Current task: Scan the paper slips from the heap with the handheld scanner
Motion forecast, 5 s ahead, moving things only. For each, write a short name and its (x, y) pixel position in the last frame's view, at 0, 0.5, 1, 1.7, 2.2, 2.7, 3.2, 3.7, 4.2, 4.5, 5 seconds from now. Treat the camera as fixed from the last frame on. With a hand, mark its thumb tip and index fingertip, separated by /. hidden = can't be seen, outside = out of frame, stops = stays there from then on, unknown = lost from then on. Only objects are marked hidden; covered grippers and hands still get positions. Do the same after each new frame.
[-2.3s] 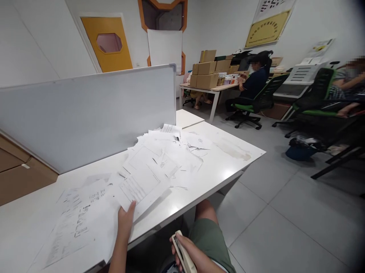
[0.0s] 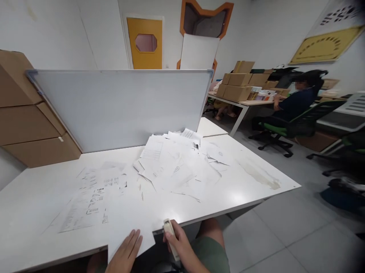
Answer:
cream handheld stapler-like device: (172, 240) (174, 242) (162, 230) (148, 215) (146, 217) (144, 221) (149, 215) (147, 220) (127, 236) (146, 211) (150, 193)
paper slips with text block and small logos: (131, 231) (79, 211) (96, 211) (115, 211) (116, 206) (126, 203) (128, 209) (132, 206) (126, 205) (115, 213) (120, 213)
left hand: (126, 257)/(143, 237) (68, 215)/(68, 210) (78, 213)/(69, 211) (100, 214)/(92, 211) (94, 209)/(89, 210) unknown

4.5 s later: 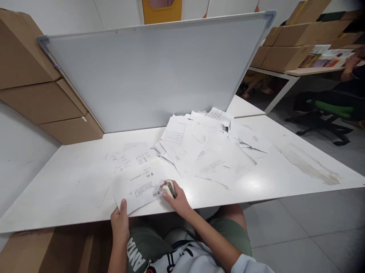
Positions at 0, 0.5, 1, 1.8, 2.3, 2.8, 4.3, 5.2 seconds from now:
cream handheld stapler-like device: (169, 190) (172, 174) (180, 173) (193, 230) (191, 254) (192, 254) (191, 251) (283, 225)
paper slips with text block and small logos: (139, 190) (143, 190) (147, 186) (147, 174) (164, 192) (166, 195) (173, 205) (190, 127)
left hand: (125, 199)/(127, 199) (140, 209)/(138, 205) (138, 202)/(133, 190) (145, 189)/(144, 181) (171, 206)/(168, 198) (172, 213)/(167, 213) (171, 211)/(166, 202) unknown
right hand: (164, 194)/(165, 184) (170, 183)/(168, 172) (179, 182)/(177, 171) (186, 220)/(176, 217) (181, 237)/(170, 236) (184, 239)/(172, 241) (181, 246)/(170, 241) (269, 221)/(264, 223)

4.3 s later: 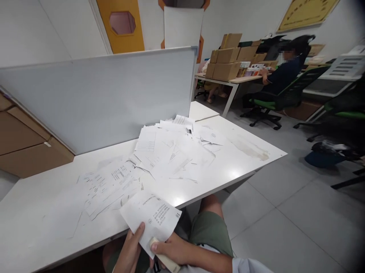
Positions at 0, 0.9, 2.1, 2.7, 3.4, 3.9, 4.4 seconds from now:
cream handheld stapler-like device: (164, 256) (234, 207) (189, 211) (205, 217) (201, 221) (218, 205) (214, 214)
paper slips with text block and small logos: (151, 217) (159, 138) stops
printed slip with QR code: (121, 173) hidden (126, 196) (131, 189) (168, 210) (187, 188) (183, 205)
right hand: (152, 253)/(146, 254) (224, 206)/(224, 210) (178, 203)/(180, 201) (197, 201)/(197, 207) (191, 213)/(186, 207) (210, 197)/(207, 189) (203, 208)/(201, 203)

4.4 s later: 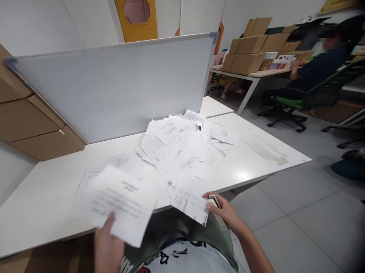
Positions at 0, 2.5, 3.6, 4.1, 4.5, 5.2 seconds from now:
cream handheld stapler-like device: (217, 210) (181, 209) (173, 146) (158, 214) (164, 212) (178, 211)
white sheet with bold title and paragraph: hidden (156, 188) (170, 131) (173, 133) stops
white sheet with printed table: (123, 194) (123, 194) (123, 194) (99, 203) (123, 204) (153, 193)
right hand: (206, 203)/(205, 198) (177, 197)/(173, 198) (172, 133)/(174, 140) (149, 203)/(148, 204) (162, 220)/(160, 198) (173, 218)/(172, 207)

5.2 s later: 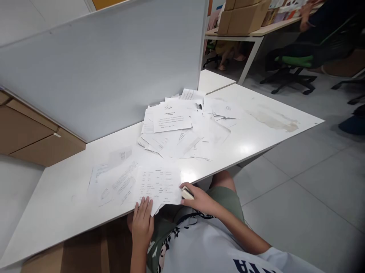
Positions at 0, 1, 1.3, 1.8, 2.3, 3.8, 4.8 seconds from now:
cream handheld stapler-like device: (188, 194) (192, 190) (190, 190) (195, 181) (188, 177) (169, 214) (177, 210)
white sheet with printed table: (159, 184) (167, 181) hidden hidden hidden hidden hidden
white sheet with two lines of text: hidden hidden (158, 186) (163, 174) (158, 169) (153, 178) (180, 177)
right hand: (184, 201)/(181, 191) (193, 197)/(187, 188) (195, 196)/(186, 189) (189, 184)/(185, 174) (184, 182)/(179, 167) (158, 204)/(153, 211) (167, 200)/(170, 212)

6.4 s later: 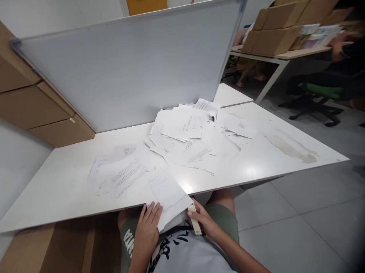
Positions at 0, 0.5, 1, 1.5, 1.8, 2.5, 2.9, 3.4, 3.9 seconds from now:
cream handheld stapler-like device: (194, 220) (193, 218) (193, 219) (194, 225) (194, 226) (183, 223) (185, 225) (195, 228) (194, 223)
paper forms with rectangular outline: (168, 197) (173, 191) (165, 197) (165, 201) (163, 198) (155, 200) (153, 199) (162, 198) (163, 194)
left hand: (151, 223)/(164, 205) (158, 211)/(168, 200) (147, 218)/(154, 208) (154, 214)/(153, 208) (151, 208)/(151, 206) (150, 216)/(149, 205) (152, 212)/(146, 205) (161, 211)/(155, 205) (161, 204)/(155, 197)
right hand: (187, 210)/(184, 204) (185, 216)/(183, 208) (187, 213)/(182, 205) (186, 224)/(182, 200) (186, 233)/(178, 213) (177, 236)/(172, 223) (179, 235)/(175, 223) (185, 231)/(181, 229) (184, 217)/(181, 226)

